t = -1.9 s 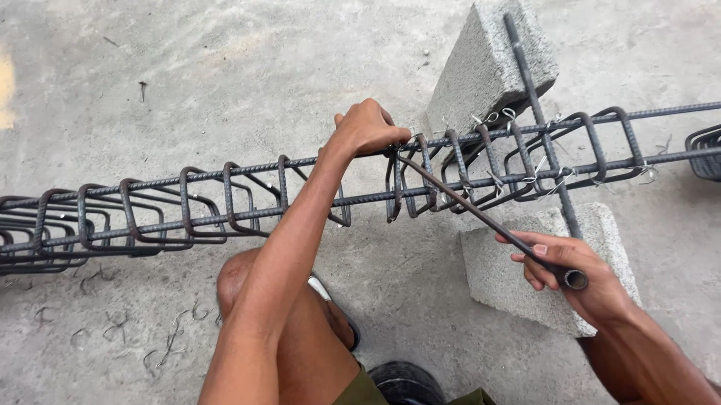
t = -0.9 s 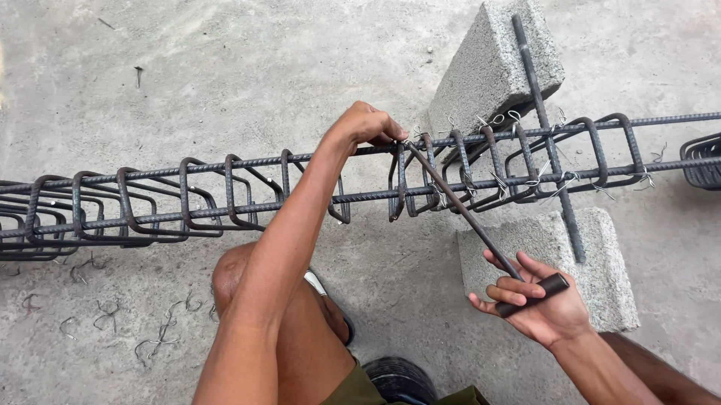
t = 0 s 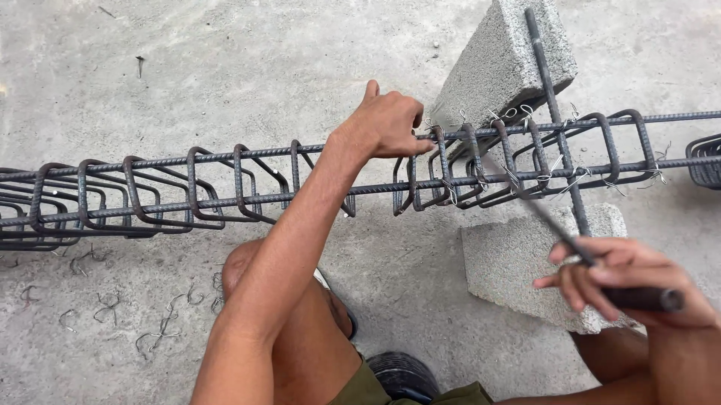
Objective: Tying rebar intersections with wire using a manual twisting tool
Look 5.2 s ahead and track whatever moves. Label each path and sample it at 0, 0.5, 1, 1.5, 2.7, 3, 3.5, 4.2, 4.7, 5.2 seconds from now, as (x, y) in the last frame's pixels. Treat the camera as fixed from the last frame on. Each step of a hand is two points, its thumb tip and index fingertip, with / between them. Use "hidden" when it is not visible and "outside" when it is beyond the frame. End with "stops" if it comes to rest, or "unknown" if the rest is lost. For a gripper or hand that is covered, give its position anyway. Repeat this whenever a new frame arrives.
T-handled steel hook tool: (543, 217) (511, 176) (487, 198) (487, 202) (488, 207) (494, 204) (475, 208) (473, 205) (475, 203) (469, 206)
thin silver tie wire: (431, 137) (426, 134) (427, 135) (410, 136) (418, 144) (424, 134) stops
left hand: (427, 143)/(409, 132) (409, 140)/(397, 138) (409, 130)/(406, 136) (414, 153)/(406, 140) (424, 126)/(407, 134) (423, 124)/(409, 134) (418, 123)/(409, 136) (419, 120)/(410, 136) (425, 122)/(409, 144) (415, 118)/(417, 131)
right hand: (590, 264)/(545, 258) (509, 244)/(492, 244) (486, 260)/(476, 261) (524, 260)/(518, 222) (522, 246)/(529, 226) (521, 245)/(531, 225) (503, 253)/(506, 222) (504, 252)/(506, 227) (507, 249)/(506, 223) (491, 259)/(495, 232)

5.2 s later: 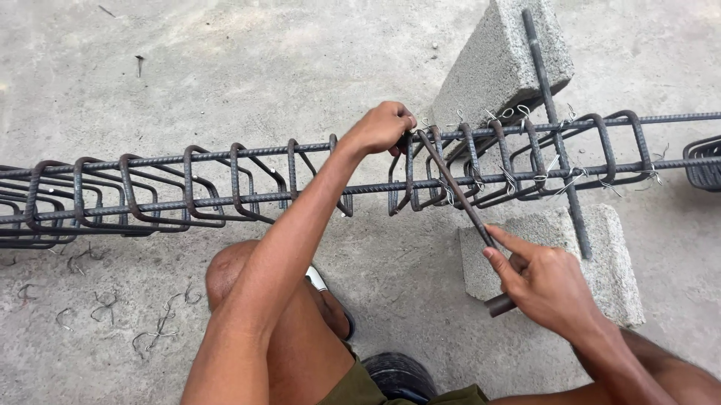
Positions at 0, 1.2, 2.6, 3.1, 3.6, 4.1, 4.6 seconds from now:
T-handled steel hook tool: (466, 206) (464, 209) (490, 197) (488, 197) (490, 202) (482, 206) (489, 196)
left hand: (412, 119)/(414, 131) (412, 121)/(414, 129) (422, 127)/(395, 132) (415, 125)/(395, 135) (421, 119)/(405, 139) (422, 123)/(409, 135) (417, 120)/(415, 134)
right hand: (488, 258)/(493, 232) (485, 262)/(485, 235) (513, 249)/(515, 223) (513, 252)/(514, 228) (519, 253)/(520, 226) (514, 250)/(513, 226) (523, 250)/(522, 225)

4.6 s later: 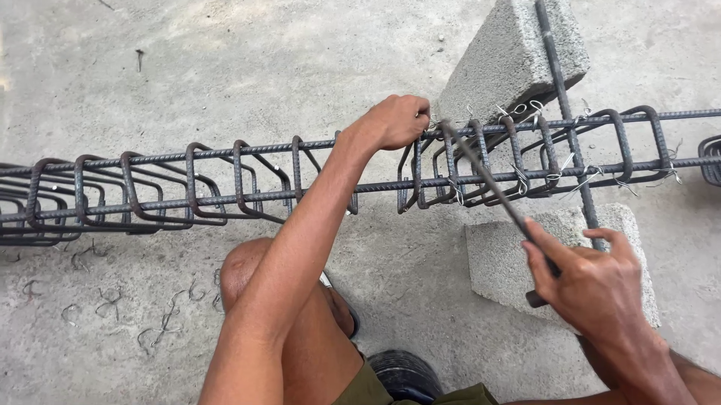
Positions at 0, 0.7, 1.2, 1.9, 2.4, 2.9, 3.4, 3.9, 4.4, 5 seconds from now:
T-handled steel hook tool: (499, 196) (462, 219) (430, 185) (435, 183) (437, 181) (426, 189) (424, 191) (428, 196) (412, 201) (411, 195)
thin silver tie wire: (434, 124) (423, 126) hidden hidden hidden hidden (399, 129) stops
left hand: (424, 116)/(423, 131) (408, 115)/(401, 126) (404, 199)/(385, 156) (422, 207)/(390, 145) (429, 203)/(391, 145) (419, 207)/(392, 145) (399, 166)/(374, 130) (385, 146)/(370, 130) (379, 139)/(367, 129) (380, 137)/(367, 129)
right hand: (533, 251)/(533, 226) (470, 282)/(477, 250) (438, 231)/(437, 216) (442, 222)/(441, 208) (440, 225)/(441, 208) (426, 237)/(430, 218) (423, 240)/(427, 219) (426, 243)/(429, 225) (410, 251)/(413, 231) (408, 246)/(413, 225)

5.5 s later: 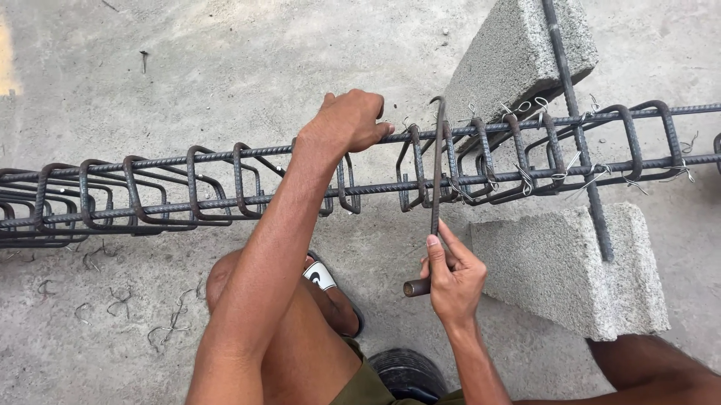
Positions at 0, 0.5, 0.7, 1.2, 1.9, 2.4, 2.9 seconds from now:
T-handled steel hook tool: (436, 189) (440, 189) (442, 190) (421, 197) (423, 197) (451, 179) (520, 118)
left hand: (386, 132)/(372, 124) (388, 129)/(376, 124) (392, 126)/(374, 125) (393, 130)/(375, 131) (394, 132)/(375, 132) (128, 223)/(179, 237) (266, 287)/(267, 298)
right hand: (432, 239)/(437, 218) (437, 235)/(442, 217) (438, 244)/(444, 222) (421, 247)/(428, 225) (422, 247)/(430, 226) (448, 232)/(452, 210) (514, 193)/(517, 167)

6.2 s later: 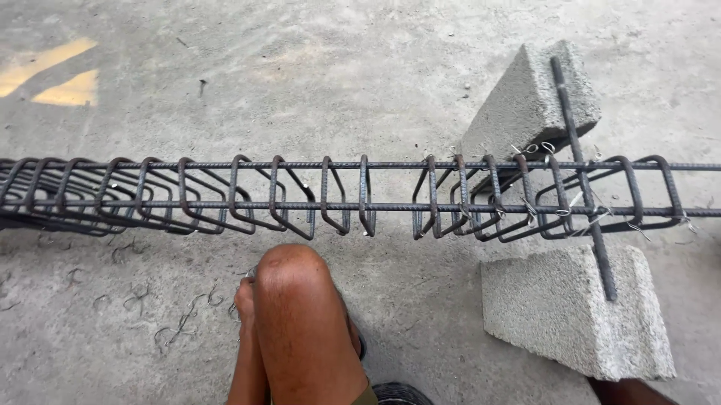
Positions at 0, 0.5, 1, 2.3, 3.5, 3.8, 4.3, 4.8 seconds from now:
T-handled steel hook tool: hidden hidden outside (626, 200) stops
thin silver tie wire: hidden (220, 279) (211, 105) hidden (477, 205) (480, 198) (474, 207) (483, 208)
left hand: (261, 278)/(259, 275) (225, 277)/(224, 268) (200, 119)/(201, 101) (484, 164)/(511, 157) (459, 185)/(478, 169) (468, 187)/(484, 170) (470, 195)/(478, 176) (482, 189)/(496, 184)

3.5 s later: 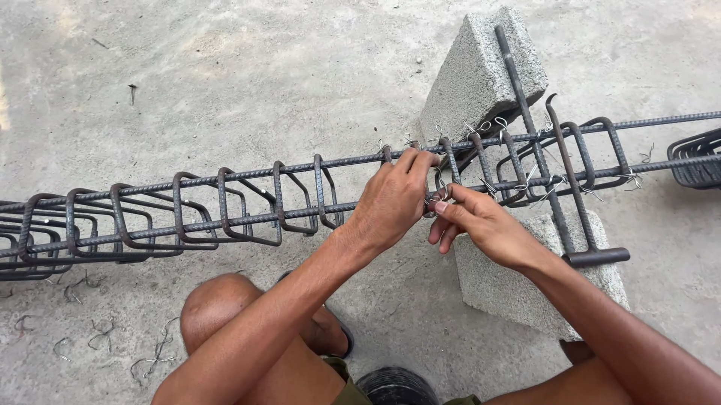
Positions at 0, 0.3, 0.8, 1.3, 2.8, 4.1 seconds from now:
thin silver tie wire: (437, 198) (439, 191) (434, 201) (442, 202) (428, 207) (451, 184)
left hand: (417, 179)/(433, 161) (426, 181)/(439, 162) (429, 188)/(434, 169) (439, 183)/(451, 178) (434, 194)/(429, 196) (446, 178)/(443, 200)
right hand: (441, 203)/(428, 210) (447, 195)/(430, 199) (442, 203)/(427, 209) (443, 206)/(433, 207) (426, 214)/(423, 242) (447, 191)/(464, 191)

